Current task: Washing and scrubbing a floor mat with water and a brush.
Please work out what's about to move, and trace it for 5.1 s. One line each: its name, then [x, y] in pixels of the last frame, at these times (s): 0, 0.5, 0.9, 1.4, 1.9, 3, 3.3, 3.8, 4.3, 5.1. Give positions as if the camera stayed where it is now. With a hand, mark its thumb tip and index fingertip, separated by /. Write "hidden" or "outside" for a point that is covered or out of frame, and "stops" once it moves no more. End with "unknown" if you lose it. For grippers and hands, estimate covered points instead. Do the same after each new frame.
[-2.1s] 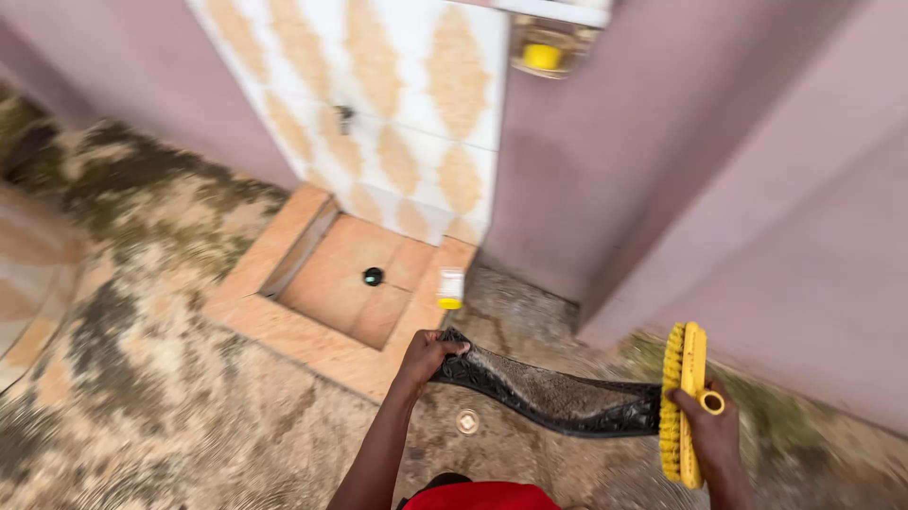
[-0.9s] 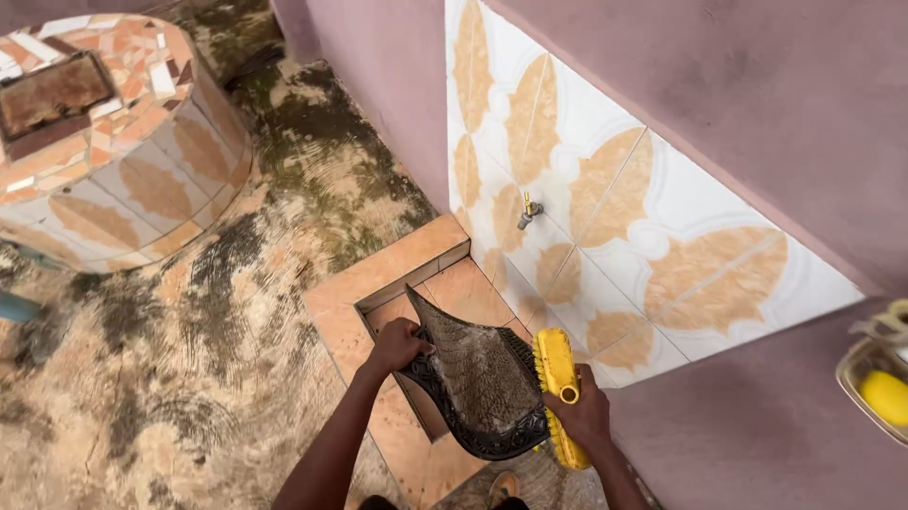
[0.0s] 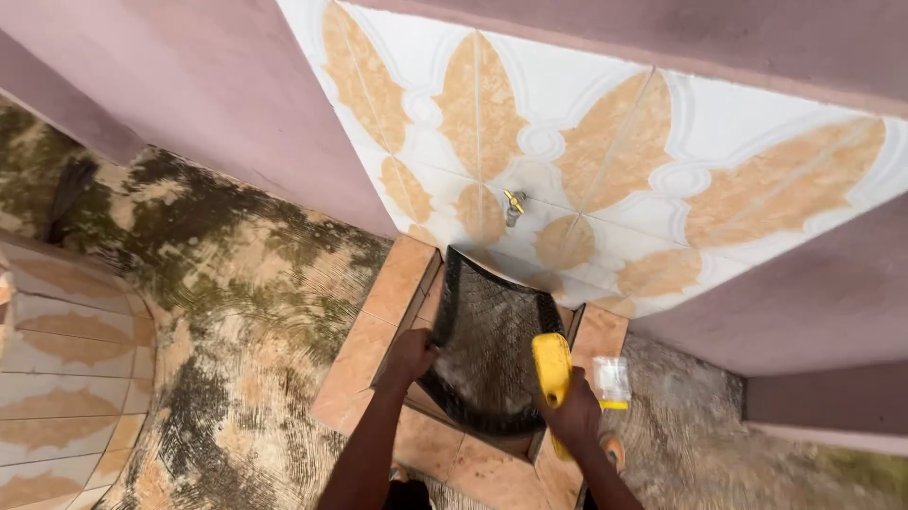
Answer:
black-bordered brown floor mat: [492, 344] [473, 340] [469, 362] stops
yellow scrub brush: [556, 390] [541, 362] [528, 317] [527, 310] [533, 309] [547, 338] [554, 340] [550, 335] [532, 346] [521, 331]
left hand: [441, 346]/[432, 335] [456, 325]/[446, 302] [489, 306]/[482, 296] [508, 219]/[500, 236] [507, 177]/[511, 199] [499, 175]/[510, 199] [494, 185]/[507, 211] [487, 304]/[496, 321] [499, 340]/[502, 353] [502, 355]/[494, 343]
right hand: [538, 388]/[568, 361] [525, 371]/[553, 345] [514, 329]/[538, 301] [516, 317]/[539, 293] [523, 321]/[544, 295] [537, 348]/[557, 323] [541, 350]/[561, 326] [542, 344]/[559, 322] [525, 350]/[539, 327] [515, 337]/[523, 316]

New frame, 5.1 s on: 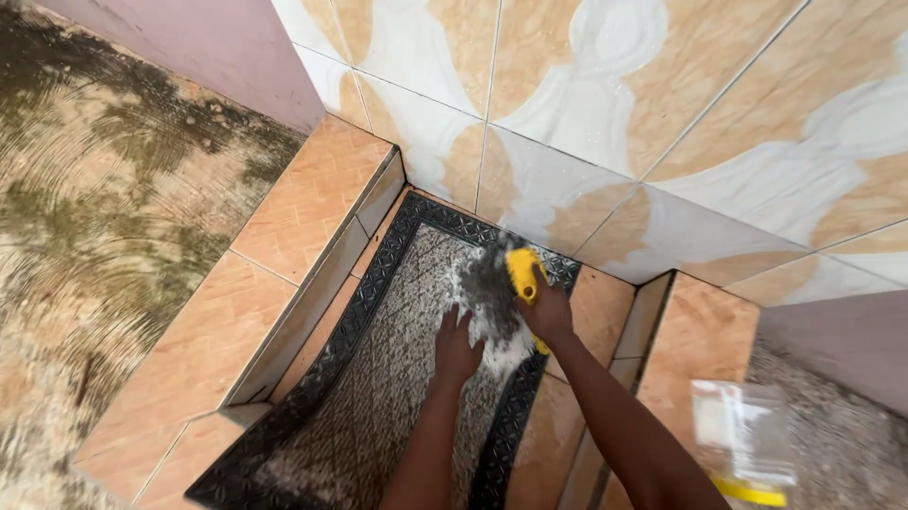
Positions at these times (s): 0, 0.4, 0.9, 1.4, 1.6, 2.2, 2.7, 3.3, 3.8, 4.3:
black-bordered brown floor mat: [404, 375] [404, 375] [404, 375] [404, 375] [404, 375] [404, 375] [404, 375] [404, 375] [404, 375] [424, 337]
yellow scrub brush: [528, 293] [505, 295] [503, 293] [540, 277] [499, 323] [484, 301] [464, 295] [492, 264] [432, 262] [518, 266]
left hand: [481, 338]/[467, 311] [484, 351]/[475, 294] [477, 350]/[467, 297] [468, 355]/[462, 299] [470, 350]/[462, 297] [431, 334]/[408, 281] [406, 304]/[386, 263] [404, 304]/[384, 261] [393, 293]/[397, 271] [390, 283]/[368, 249]
right hand: [513, 303]/[534, 262] [487, 315]/[498, 271] [499, 300]/[515, 261] [515, 287]/[546, 272] [494, 308]/[534, 283] [477, 304]/[496, 278] [442, 297]/[457, 283] [456, 262]/[483, 247] [430, 255]/[459, 235] [501, 261]/[540, 230]

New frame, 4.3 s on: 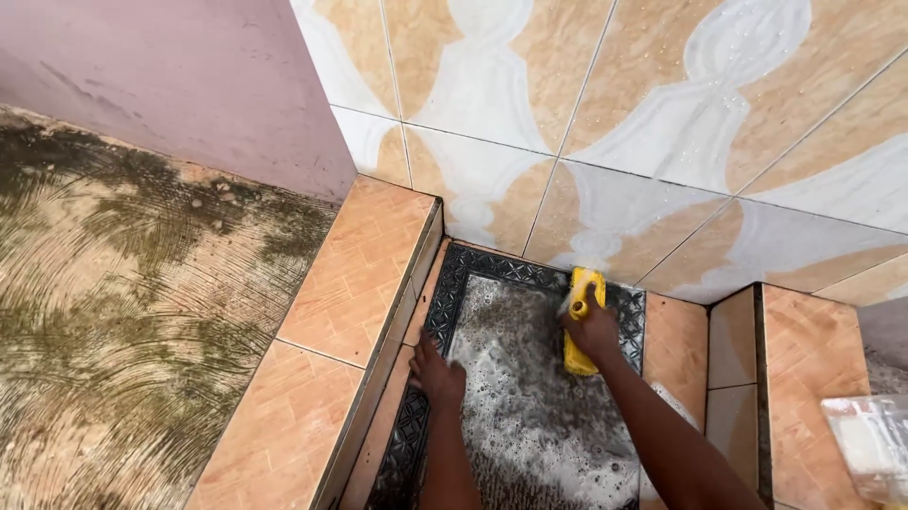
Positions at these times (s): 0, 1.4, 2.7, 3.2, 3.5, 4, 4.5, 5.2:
black-bordered brown floor mat: [518, 414] [557, 419] [551, 432] stops
yellow scrub brush: [583, 320] [593, 328] [533, 335] [496, 382] [549, 323] [561, 326] [595, 344] [549, 440]
left hand: [453, 360]/[424, 327] [466, 371]/[453, 332] [456, 376]/[462, 341] [463, 385]/[455, 343] [460, 389]/[457, 348] [473, 386]/[481, 346] [511, 399]/[487, 336] [511, 397]/[486, 331]
right hand: [563, 318]/[598, 280] [546, 345]/[562, 300] [533, 326]/[561, 294] [486, 381]/[508, 335] [530, 340]/[553, 314] [529, 342]/[558, 312] [573, 354]/[598, 343] [542, 427]/[583, 389]

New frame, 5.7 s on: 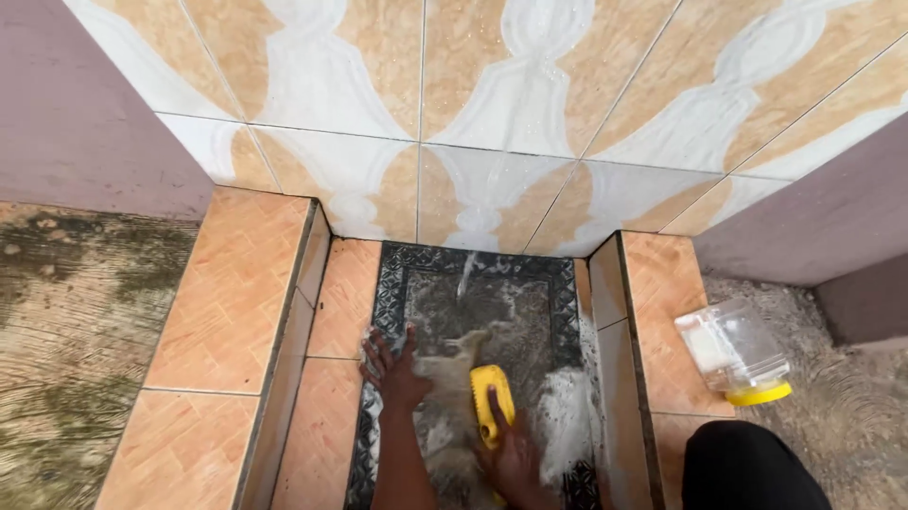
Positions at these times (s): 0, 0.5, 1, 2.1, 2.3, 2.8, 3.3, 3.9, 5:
black-bordered brown floor mat: [477, 405] [477, 405] [477, 405] [477, 405] [477, 405] [477, 405] [477, 405] [477, 405] [491, 418]
yellow scrub brush: [497, 425] [531, 427] [481, 372] [469, 329] [448, 413] [431, 405] [429, 397] [480, 376] [544, 343]
left hand: [443, 385]/[409, 329] [449, 383]/[411, 331] [425, 362]/[408, 334] [353, 354]/[376, 340] [347, 357]/[369, 344] [360, 348]/[373, 339] [352, 346]/[369, 337] [360, 338]/[365, 334] [411, 343]/[384, 353]
right hand: [476, 432]/[496, 388] [517, 400]/[544, 366] [475, 358]/[507, 322] [464, 337]/[484, 309] [450, 414]/[449, 362] [426, 398]/[427, 346] [428, 393]/[433, 355] [468, 377]/[493, 338] [531, 364]/[544, 316]

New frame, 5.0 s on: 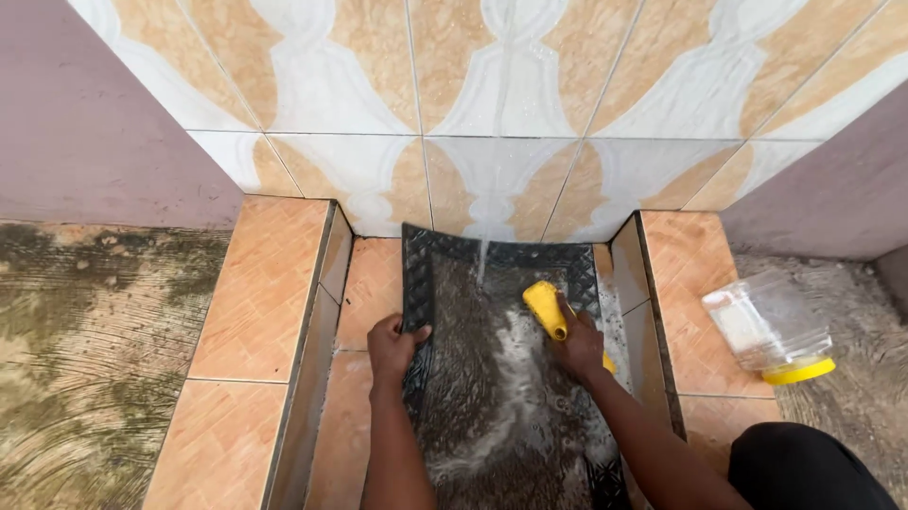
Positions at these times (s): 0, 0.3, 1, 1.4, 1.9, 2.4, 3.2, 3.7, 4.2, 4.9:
black-bordered brown floor mat: [499, 397] [506, 391] [497, 412] [513, 403] [501, 338] [479, 320] [497, 333] stops
yellow scrub brush: [559, 323] [566, 319] [540, 312] [552, 232] [564, 205] [555, 218] [507, 351] [507, 292] [494, 332] [494, 342]
left hand: [423, 331]/[396, 343] [432, 328]/[397, 335] [392, 367]/[387, 354] [313, 372]/[301, 361] [343, 298]/[333, 312] [338, 295]/[300, 301] [496, 383]/[442, 359] [448, 398]/[402, 383] [428, 422]/[417, 422] [405, 365]/[402, 379]
right hand: [547, 345]/[557, 296] [549, 337]/[572, 295] [522, 326]/[547, 303] [530, 268]/[570, 231] [537, 233]/[577, 200] [538, 244]/[574, 213] [486, 362]/[489, 309] [495, 313]/[500, 264] [481, 377]/[493, 345] [487, 334]/[504, 328]

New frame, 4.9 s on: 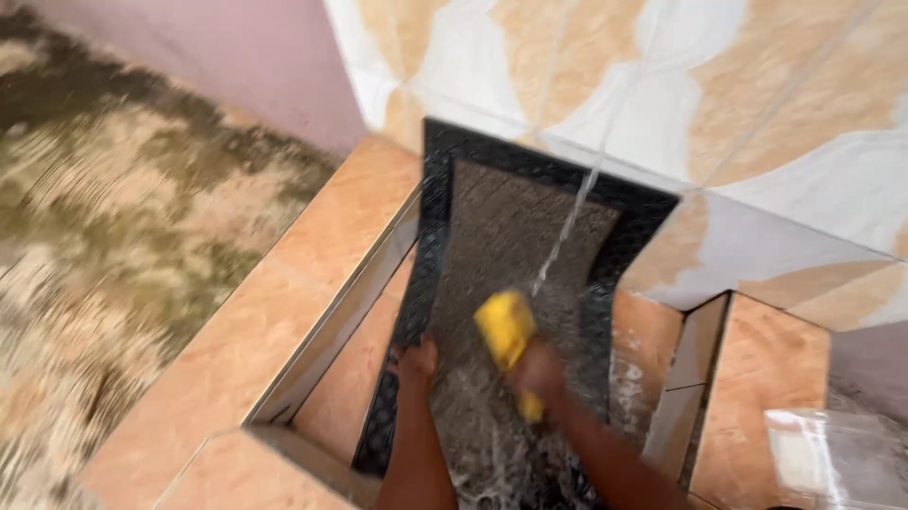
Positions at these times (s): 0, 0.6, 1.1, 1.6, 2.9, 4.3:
black-bordered brown floor mat: [508, 317] [508, 317] [494, 326] [501, 309] [494, 337] [494, 337]
yellow scrub brush: [514, 351] [513, 320] [501, 352] [503, 344] [442, 359] [405, 412]
left hand: [429, 333]/[422, 345] [422, 337]/[411, 330] [411, 327]/[408, 338] [413, 329]/[409, 333] [404, 323]/[389, 341] [366, 304]/[386, 322]
right hand: [511, 340]/[530, 345] [487, 335]/[516, 297] [486, 340]/[503, 321] [496, 334]/[548, 327] [443, 344]/[480, 313] [385, 359]/[405, 324]

